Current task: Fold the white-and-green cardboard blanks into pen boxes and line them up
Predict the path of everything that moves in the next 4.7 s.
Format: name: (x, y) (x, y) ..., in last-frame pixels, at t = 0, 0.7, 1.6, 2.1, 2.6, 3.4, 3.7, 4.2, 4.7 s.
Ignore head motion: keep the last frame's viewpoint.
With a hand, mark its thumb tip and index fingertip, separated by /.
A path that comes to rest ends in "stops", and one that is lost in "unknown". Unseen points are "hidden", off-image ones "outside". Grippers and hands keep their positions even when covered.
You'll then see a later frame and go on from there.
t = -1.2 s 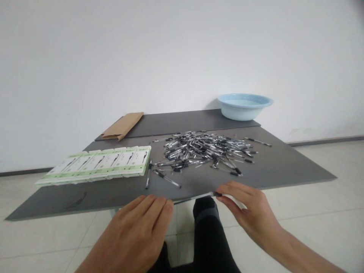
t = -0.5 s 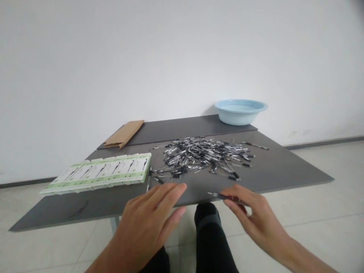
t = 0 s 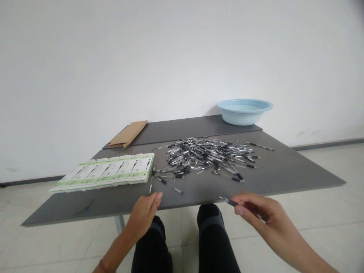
clear pen with black grip: (241, 206) (243, 215) (250, 216) (241, 208) (231, 211) (233, 213) (232, 216) (228, 216) (225, 218)
small silver pen tip: hidden hidden (192, 163) (183, 176) (163, 198) (201, 206) (205, 211) (206, 213) hidden
left hand: (162, 194)/(157, 209) (185, 172)/(186, 173) (195, 165)/(192, 164) (181, 175)/(182, 177) (155, 218)/(167, 204) (195, 207)/(202, 209) (201, 212)/(207, 216) (205, 216)/(210, 215) (206, 221)/(210, 205)
right hand: (234, 206)/(230, 203) (233, 216)/(229, 212) (239, 213)/(235, 211) (231, 207)/(228, 205) (224, 210)/(219, 209) (221, 212)/(217, 213) (219, 216)/(216, 216) (222, 218)/(216, 215) (222, 221)/(214, 218)

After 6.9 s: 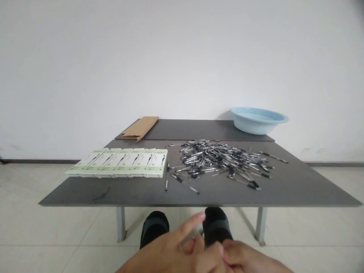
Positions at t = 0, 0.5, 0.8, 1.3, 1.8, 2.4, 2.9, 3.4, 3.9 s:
clear pen with black grip: hidden (214, 224) (221, 224) (259, 181) (256, 188) stops
left hand: (205, 256)/(214, 255) (204, 223)/(198, 224) (205, 217)/(210, 218) (191, 190)/(187, 204) (190, 191)/(183, 204) (193, 193)/(184, 205) (194, 193)/(186, 207) (181, 167)/(183, 167) (179, 166)/(182, 166)
right hand: (215, 244)/outside (217, 225)/(212, 222) (219, 222)/(219, 235) (256, 175)/(263, 193) (251, 180)/(260, 199) (250, 182)/(261, 200) (249, 183)/(261, 201) (249, 185)/(259, 202) (249, 185)/(259, 202)

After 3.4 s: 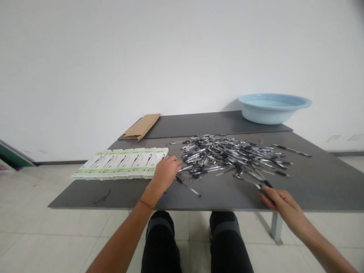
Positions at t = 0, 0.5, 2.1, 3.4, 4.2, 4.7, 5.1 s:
clear pen with black grip: (266, 193) (265, 192) (264, 190) (262, 216) (250, 242) (245, 248) (241, 251)
clear and black pen cap: hidden hidden (206, 155) hidden (206, 232) (211, 234) (211, 235)
left hand: (180, 167)/(183, 167) (179, 165)/(182, 165) (205, 156)/(205, 158) unknown
right hand: (259, 187)/(272, 207) (259, 187)/(271, 208) (261, 184)/(274, 205) (271, 230)/(254, 215) (264, 256)/(243, 243) (253, 254)/(238, 251) (250, 257)/(235, 255)

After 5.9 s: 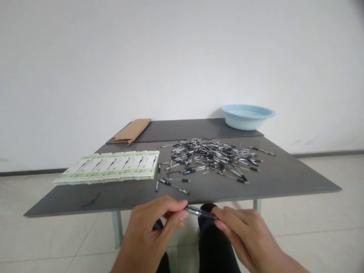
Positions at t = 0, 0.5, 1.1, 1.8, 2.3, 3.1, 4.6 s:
clear pen with black grip: (214, 218) (212, 217) (210, 216) (202, 208) (193, 226) (183, 213) (191, 184)
clear and black pen cap: (193, 210) (192, 210) (190, 208) (185, 203) (177, 223) (167, 215) (178, 183)
left hand: (185, 211)/(190, 212) (182, 211)/(187, 214) (182, 209)/(187, 214) (179, 207)/(184, 207) (168, 224)/(171, 227) (159, 219)/(159, 215) (139, 180)/(142, 187)
right hand: (220, 224)/(211, 222) (217, 223)/(209, 224) (214, 222)/(206, 225) (201, 212)/(200, 224) (195, 227)/(192, 223) (197, 210)/(193, 210) (228, 183)/(233, 191)

